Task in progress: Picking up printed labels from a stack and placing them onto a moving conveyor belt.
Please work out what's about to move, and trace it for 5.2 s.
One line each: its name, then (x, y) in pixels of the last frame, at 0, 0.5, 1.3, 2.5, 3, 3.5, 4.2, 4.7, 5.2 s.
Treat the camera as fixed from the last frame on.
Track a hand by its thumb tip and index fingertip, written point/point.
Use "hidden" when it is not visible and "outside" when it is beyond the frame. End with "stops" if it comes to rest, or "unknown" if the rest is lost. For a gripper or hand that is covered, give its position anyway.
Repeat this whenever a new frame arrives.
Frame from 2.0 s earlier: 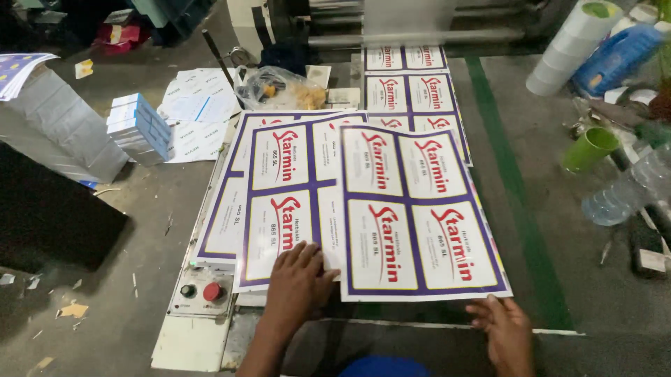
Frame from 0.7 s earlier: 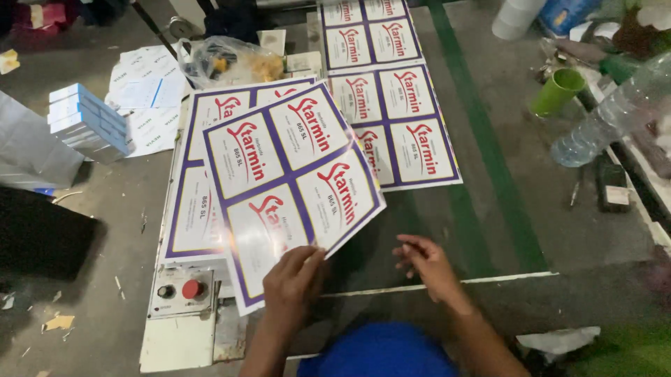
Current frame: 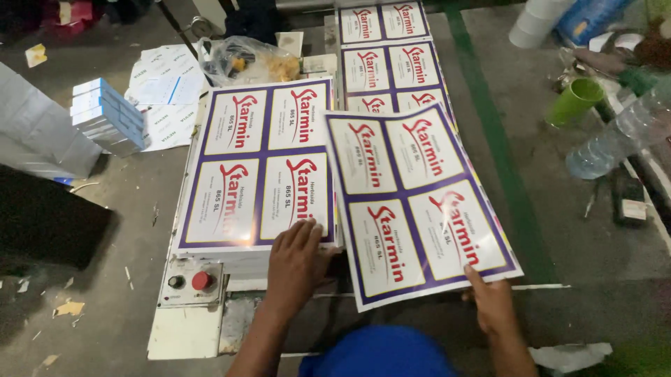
Starmin label sheet: (409, 197) (419, 201) (382, 17) stops
Starmin label sheet: (263, 155) (263, 155) (269, 162) (432, 217) (418, 190) (378, 35) stops
Starmin label sheet: hidden hidden hidden (259, 157) (269, 166) (276, 157) (390, 203) (422, 212) (412, 179)
left hand: (332, 251)/(322, 231) (310, 253)/(308, 239) (332, 255)/(327, 250) (299, 245)/(298, 235) (285, 227)/(276, 229) (324, 244)/(323, 233) (330, 266)/(322, 242) (305, 245)/(305, 237) (308, 242)/(306, 235)
right hand: (467, 268)/(468, 261) (472, 267)/(473, 262) (440, 260)/(435, 251) (504, 293)/(501, 290) (473, 250)/(469, 249) (426, 257)/(422, 245) (479, 269)/(475, 268) (494, 293)/(491, 292) (472, 260)/(470, 261)

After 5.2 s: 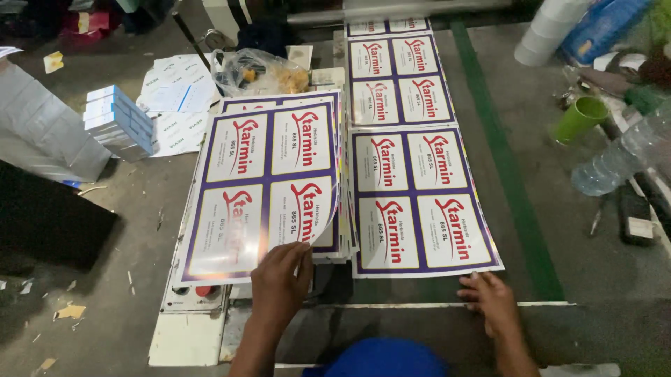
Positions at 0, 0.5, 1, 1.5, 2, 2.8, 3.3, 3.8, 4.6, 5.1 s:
Starmin label sheet: (414, 194) (380, 44) (380, 44) (380, 44) (380, 44) (380, 44) (380, 44) (380, 44) (380, 44) hidden
Starmin label sheet: (267, 181) (324, 206) (408, 219) (430, 236) (418, 215) (384, 58) stops
Starmin label sheet: hidden (268, 167) (268, 167) (268, 167) (271, 169) (278, 173) (322, 214) (430, 226) (381, 46) (381, 46)
Starmin label sheet: hidden hidden hidden hidden hidden hidden (220, 176) (220, 176) (270, 172) (277, 182)
left hand: (309, 255)/(308, 247) (404, 305)/(399, 295) (321, 274)/(313, 250) (302, 260)/(300, 248) (287, 244)/(282, 243) (280, 225)/(273, 225) (395, 304)/(391, 285) (315, 270)/(303, 247) (260, 227)/(255, 224) (265, 219)/(262, 220)
right hand: (475, 274)/(473, 274) (417, 291)/(405, 279) (490, 295)/(485, 295) (513, 313)/(509, 315) (493, 283)/(492, 280) (448, 274)/(447, 259) (415, 279)/(408, 279) (497, 304)/(494, 299) (476, 274)/(478, 269) (451, 275)/(448, 262)

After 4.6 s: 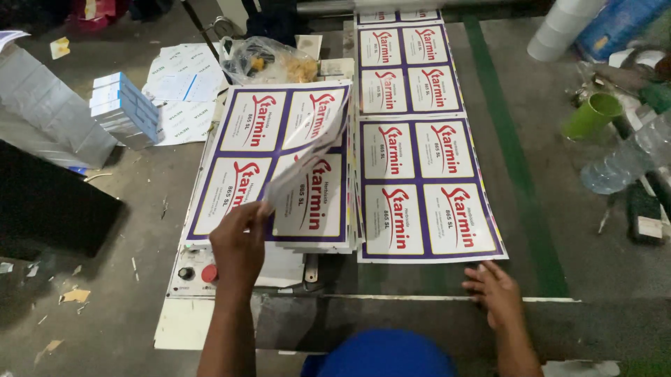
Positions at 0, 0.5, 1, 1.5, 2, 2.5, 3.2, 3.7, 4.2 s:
Starmin label sheet: (281, 155) (288, 166) (345, 178) (430, 203) (425, 198) (409, 116) stops
Starmin label sheet: hidden hidden (246, 158) (246, 158) (276, 152) (292, 170) (373, 197) (438, 230) (427, 207)
left hand: (270, 210)/(265, 207) (275, 203)/(272, 203) (402, 287)/(403, 264) (332, 256)/(325, 234) (305, 235)/(302, 230) (329, 250)/(325, 246) (360, 258)/(354, 244) (313, 246)/(313, 231) (297, 219)/(291, 218)
right hand: (481, 267)/(483, 261) (456, 266)/(453, 254) (408, 275)/(399, 270) (486, 285)/(482, 285) (483, 278)/(481, 278) (470, 263)/(466, 256) (462, 274)/(457, 272) (518, 309)/(516, 306) (490, 286)/(488, 282)

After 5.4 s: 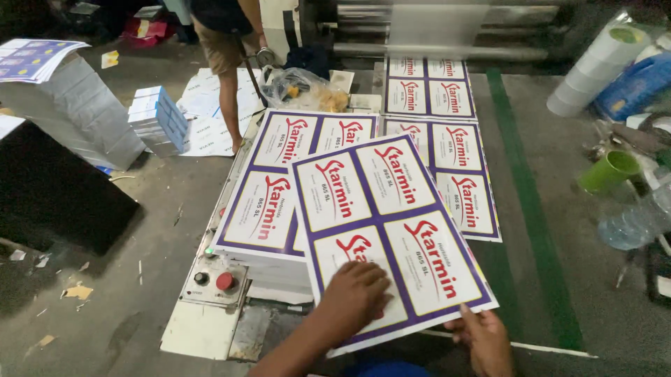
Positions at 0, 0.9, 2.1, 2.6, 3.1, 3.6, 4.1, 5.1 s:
Starmin label sheet: (380, 221) (449, 250) (453, 165) stops
Starmin label sheet: (283, 171) (314, 172) (360, 225) (441, 249) (449, 261) (436, 225) (422, 84) (422, 84)
Starmin label sheet: hidden hidden (272, 164) (272, 164) (310, 170) (323, 179) (350, 206) (455, 264)
left hand: (391, 303)/(387, 288) (323, 245)/(321, 242) (416, 327)/(410, 316) (334, 271)/(331, 246) (322, 247)/(319, 244) (332, 252)/(328, 249) (395, 306)/(389, 303) (334, 263)/(334, 249)
right hand: (464, 308)/(458, 303) (508, 349)/(504, 346) (440, 310)/(434, 300) (515, 342)/(512, 339) (517, 360)/(513, 357) (486, 304)/(482, 305) (428, 322)/(421, 306) (522, 362)/(519, 359)

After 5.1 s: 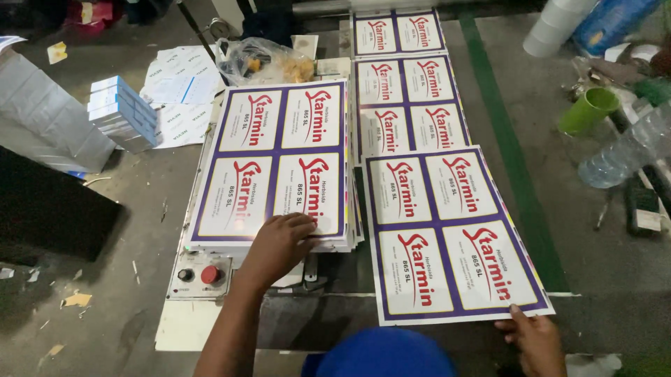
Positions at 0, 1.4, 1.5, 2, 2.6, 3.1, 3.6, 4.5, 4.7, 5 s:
Starmin label sheet: (439, 224) (403, 12) stops
Starmin label sheet: (277, 153) (324, 192) (329, 194) (403, 213) (412, 228) (417, 191) (413, 84) stops
Starmin label sheet: hidden (232, 154) (232, 154) (232, 154) (265, 152) (276, 152) (274, 156) (397, 190) (429, 210) (438, 212)
left hand: (315, 242)/(314, 228) (409, 294)/(401, 283) (406, 294)/(398, 280) (328, 243)/(321, 221) (314, 215)/(304, 216) (292, 212)/(287, 211) (251, 188)/(248, 186) (346, 251)/(344, 236) (320, 257)/(315, 231) (311, 250)/(312, 238)
right hand: (513, 307)/(511, 304) (427, 266)/(419, 267) (433, 267)/(428, 265) (512, 292)/(509, 286) (524, 309)/(523, 299) (491, 260)/(487, 259) (483, 255)/(484, 248) (476, 275)/(470, 275) (502, 293)/(497, 292) (507, 296)/(505, 295)

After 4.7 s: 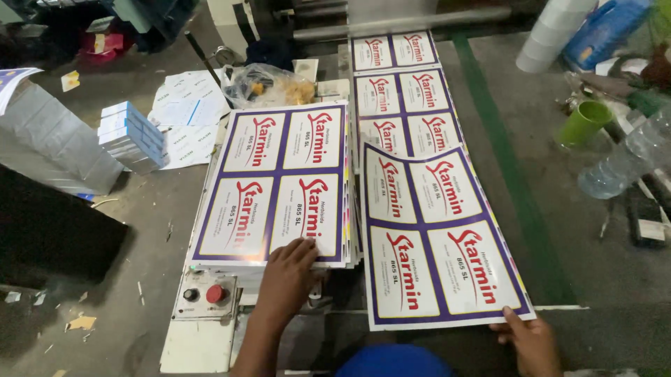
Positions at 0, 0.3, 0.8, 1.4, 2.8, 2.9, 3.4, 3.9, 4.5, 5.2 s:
Starmin label sheet: (427, 227) (436, 229) (425, 191) (393, 87) stops
Starmin label sheet: (278, 173) (279, 170) (277, 175) (252, 167) (423, 215) (419, 206) (405, 163) stops
Starmin label sheet: hidden hidden hidden hidden (278, 175) (274, 176) (274, 173) (334, 205) (433, 230) (417, 200)
Starmin label sheet: hidden hidden hidden hidden hidden hidden hidden (239, 177) (278, 175) (276, 177)
left hand: (321, 275)/(316, 249) (312, 268)/(313, 256) (286, 245)/(283, 241) (252, 220)/(249, 217) (306, 262)/(302, 257) (302, 259)/(297, 256) (306, 260)/(304, 252) (402, 312)/(400, 291) (305, 274)/(299, 255) (281, 247)/(277, 242)
right hand: (505, 308)/(501, 307) (511, 311)/(508, 310) (482, 260)/(481, 260) (459, 275)/(459, 262) (489, 294)/(486, 291) (482, 280)/(480, 280) (455, 280)/(452, 271) (416, 286)/(407, 279) (516, 313)/(510, 308) (487, 281)/(486, 277)

